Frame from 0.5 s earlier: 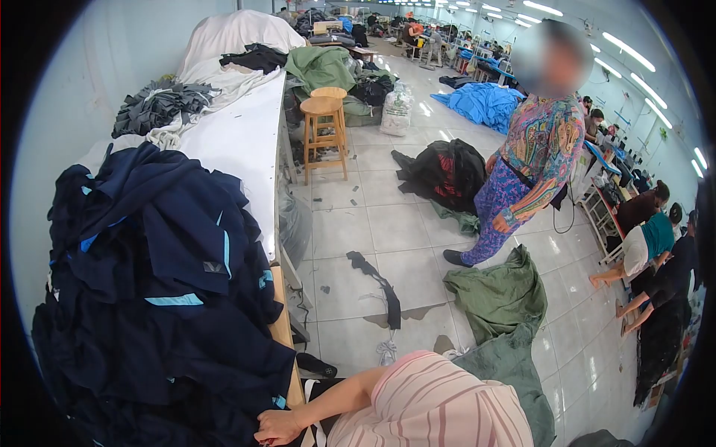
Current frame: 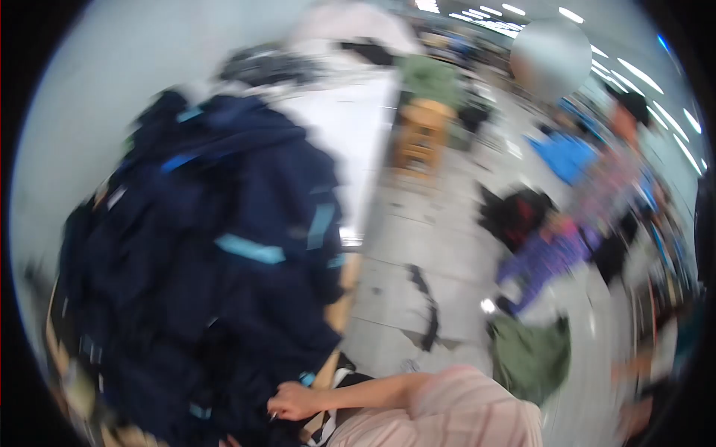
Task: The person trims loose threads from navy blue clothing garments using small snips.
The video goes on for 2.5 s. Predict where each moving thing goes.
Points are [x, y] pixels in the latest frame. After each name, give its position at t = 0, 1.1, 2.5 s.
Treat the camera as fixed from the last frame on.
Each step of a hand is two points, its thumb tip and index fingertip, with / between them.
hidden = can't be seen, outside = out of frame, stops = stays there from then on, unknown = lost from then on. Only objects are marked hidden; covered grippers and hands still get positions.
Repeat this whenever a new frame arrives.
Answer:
small thread snips: [273, 417] [262, 439] [228, 430]
left hand: [228, 442]/[219, 437] outside outside
right hand: [278, 415]/[274, 411] [260, 445]/[261, 444] [237, 443]/[241, 446]

